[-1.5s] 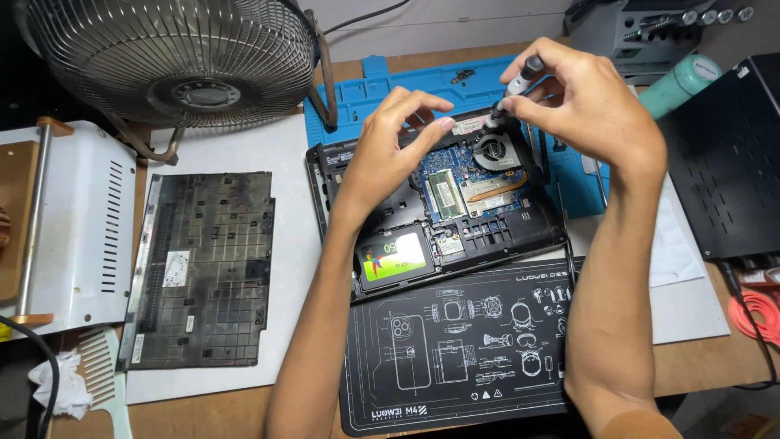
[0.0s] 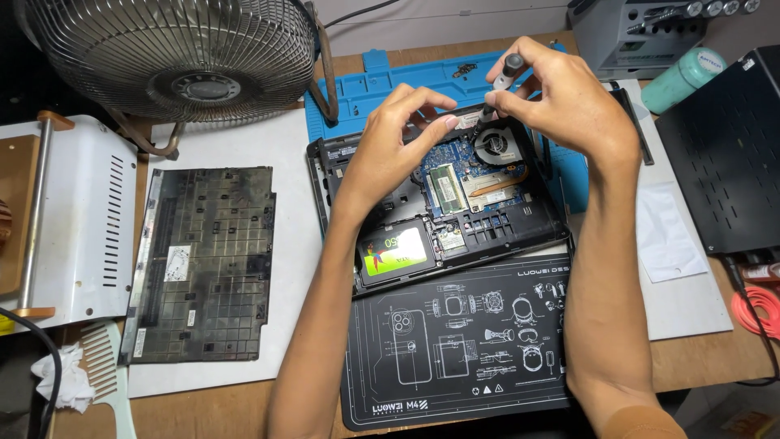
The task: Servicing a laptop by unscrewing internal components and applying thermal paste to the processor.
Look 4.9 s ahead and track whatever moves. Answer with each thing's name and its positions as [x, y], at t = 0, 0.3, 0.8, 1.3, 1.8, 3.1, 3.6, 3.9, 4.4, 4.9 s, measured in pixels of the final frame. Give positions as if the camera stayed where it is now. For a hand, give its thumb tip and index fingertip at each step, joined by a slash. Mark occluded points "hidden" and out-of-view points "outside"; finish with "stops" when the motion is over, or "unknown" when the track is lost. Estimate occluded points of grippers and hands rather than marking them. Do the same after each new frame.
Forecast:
left hand: [455, 121]/[458, 110] [453, 120]/[456, 108] [456, 123]/[459, 115] [458, 127]/[459, 119] [461, 128]/[460, 119] [355, 171]/[333, 155] [362, 169]/[337, 153] [366, 168]/[337, 149] [380, 167]/[351, 147] [383, 170]/[354, 148]
right hand: [489, 96]/[492, 84] [478, 88]/[499, 79] [485, 91]/[497, 74] [497, 81]/[506, 60] [497, 78]/[503, 65] [490, 73]/[502, 62] [488, 77]/[499, 67] [494, 75]/[497, 55] [492, 74]/[502, 62] [492, 70]/[502, 62]

